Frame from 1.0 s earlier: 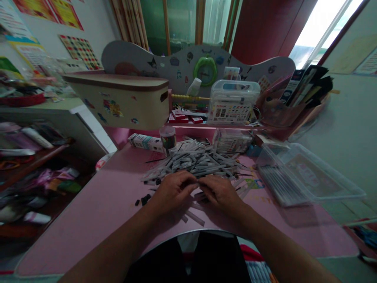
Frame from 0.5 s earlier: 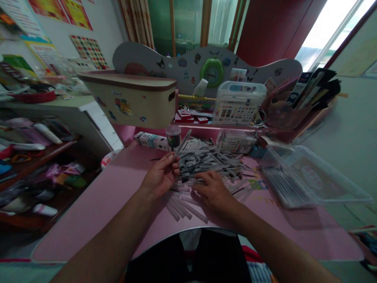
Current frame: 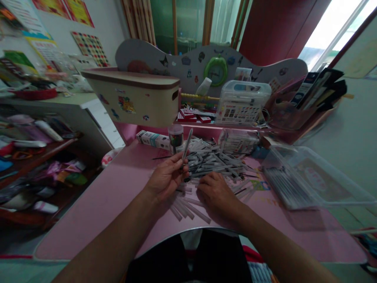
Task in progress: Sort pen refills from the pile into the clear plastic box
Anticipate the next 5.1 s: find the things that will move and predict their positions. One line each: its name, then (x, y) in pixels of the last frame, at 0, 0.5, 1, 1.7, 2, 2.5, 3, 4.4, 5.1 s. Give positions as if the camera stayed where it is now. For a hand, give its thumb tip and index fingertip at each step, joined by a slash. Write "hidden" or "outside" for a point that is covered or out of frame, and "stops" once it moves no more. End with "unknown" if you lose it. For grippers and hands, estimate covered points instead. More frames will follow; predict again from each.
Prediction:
gray translucent pen: (186, 148) (193, 162) (206, 169) (208, 170) (208, 174) (208, 174) (208, 174) (207, 176) (314, 143)
left hand: (185, 162)/(187, 153) (192, 168)/(194, 165) (196, 173)/(199, 172) (196, 175)/(200, 174) (197, 178)/(202, 178) (198, 180)/(203, 179) (198, 181)/(201, 179) (200, 183)/(203, 181) (193, 172)/(194, 158)
right hand: (197, 191)/(199, 194) (201, 187)/(200, 188) (224, 173)/(221, 170) (223, 172)/(218, 172) (221, 173)/(215, 174) (220, 174)/(214, 174) (219, 174)/(214, 174) (215, 180)/(211, 176) (313, 148)/(314, 155)

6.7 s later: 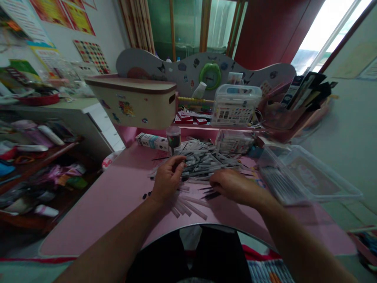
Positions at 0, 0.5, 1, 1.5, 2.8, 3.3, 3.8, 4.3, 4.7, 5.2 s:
translucent pen barrel: (194, 200) (194, 200) (192, 193) (205, 163) (208, 167) (208, 169) (208, 170) (201, 178) (204, 176) (209, 174)
left hand: (184, 164)/(187, 159) (183, 162)/(183, 159) (189, 169)/(191, 166) (188, 167)/(193, 165) (187, 169)/(192, 166) (189, 170)/(194, 168) (194, 176)/(197, 175) (201, 182)/(203, 181) (201, 180)/(203, 176) (175, 166)/(176, 167)
right hand: (215, 186)/(215, 191) (203, 194)/(206, 195) (206, 192)/(206, 192) (218, 168)/(217, 165) (228, 170)/(228, 170) (225, 172)/(224, 173) (224, 167)/(220, 161) (204, 180)/(201, 177) (205, 176)/(205, 174) (208, 170)/(210, 170)

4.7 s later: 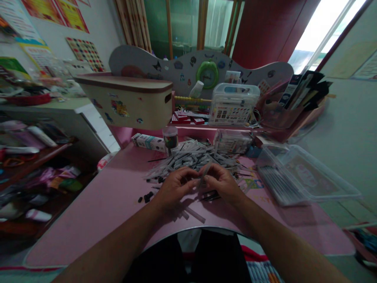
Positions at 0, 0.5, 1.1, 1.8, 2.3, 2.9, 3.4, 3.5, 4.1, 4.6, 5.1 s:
translucent pen barrel: (201, 178) (207, 175) (208, 175) (207, 175) (201, 171) (201, 170) (202, 171) (202, 171) (202, 171) (202, 173) (203, 176)
small black pen grip: hidden hidden hidden (161, 179) (192, 156) (192, 156) (194, 160) (194, 160) hidden hidden hidden
left hand: (198, 182)/(201, 178) (171, 168)/(172, 169) (141, 194)/(142, 195) (162, 178)/(158, 179) (193, 156)/(188, 155) (192, 160)/(189, 159) (193, 163)/(192, 162) (193, 164)/(192, 162) (192, 163)/(194, 161) (191, 166)/(197, 165) (191, 169)/(198, 169)

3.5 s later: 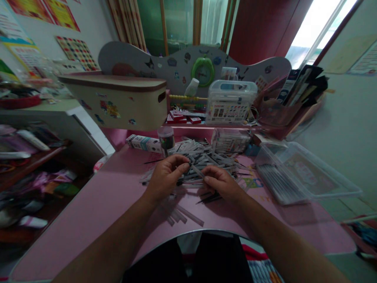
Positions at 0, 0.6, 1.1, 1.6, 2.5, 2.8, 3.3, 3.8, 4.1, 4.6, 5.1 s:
translucent pen barrel: (199, 172) (199, 172) (200, 174) (200, 177) (204, 181) (208, 192) (188, 199) (186, 198) (187, 199) (190, 203) (194, 186)
small black pen grip: (190, 161) hidden hidden hidden (197, 167) (199, 167) (208, 172) (208, 175) hidden hidden hidden
left hand: (190, 165)/(189, 164) (189, 164)/(191, 162) (188, 167)/(194, 166) (187, 170)/(195, 170) (194, 175)/(199, 163) (205, 178)/(206, 172) (205, 177)/(206, 180) (207, 181)/(205, 185) (208, 184)/(206, 186) (207, 189)/(204, 190) (200, 185)/(198, 191)
right hand: (202, 179)/(202, 177) (202, 180)/(202, 177) (202, 180)/(201, 179) (203, 180)/(200, 182) (205, 179)/(204, 184) (204, 180)/(194, 178) (208, 172)/(205, 166) (210, 176)/(207, 174) (208, 175)/(210, 181) (207, 172)/(215, 182) (211, 170)/(209, 169)

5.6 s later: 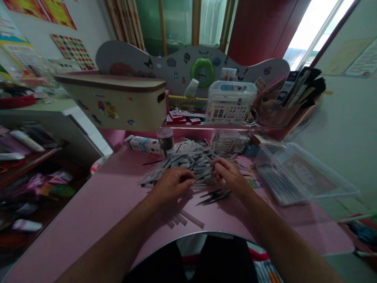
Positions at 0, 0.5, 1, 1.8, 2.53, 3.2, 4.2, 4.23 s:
translucent pen barrel: (201, 175) (202, 174) (199, 167) (183, 166) (188, 168) (190, 170) stops
left hand: (194, 182)/(196, 183) (194, 181)/(197, 182) (192, 172)/(192, 171) (186, 162)/(182, 163) (192, 166)/(191, 166) stops
right hand: (213, 165)/(213, 171) (211, 166)/(216, 176) (212, 170)/(213, 174) (209, 176)/(209, 177) (208, 176)/(204, 178) (207, 177)/(205, 180) (208, 173)/(204, 173) (207, 173)/(203, 172)

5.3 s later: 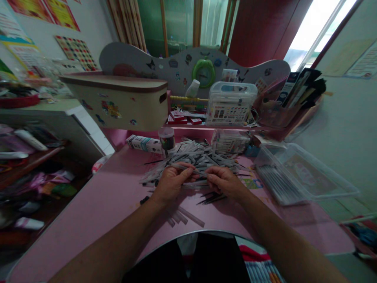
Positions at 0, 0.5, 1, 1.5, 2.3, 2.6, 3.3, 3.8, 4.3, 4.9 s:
translucent pen barrel: (194, 171) (195, 171) (195, 171) (196, 172) (278, 138) (299, 156) hidden hidden hidden hidden
translucent pen barrel: (191, 217) (191, 217) (191, 217) (191, 217) (191, 217) (191, 217) (191, 217) (191, 217) (191, 217) (182, 191)
left hand: (196, 169)/(193, 168) (196, 168)/(192, 168) (196, 169)/(193, 169) (194, 167)/(192, 167) (193, 169)/(192, 161) (191, 166)/(190, 160) (190, 166)/(189, 160) (182, 160)/(180, 156) (173, 154)/(171, 150) (180, 159)/(182, 159)
right hand: (205, 177)/(205, 180) (205, 176)/(205, 180) (205, 176)/(205, 179) (205, 176)/(204, 179) (286, 150)/(281, 149) (305, 164)/(309, 171) unknown

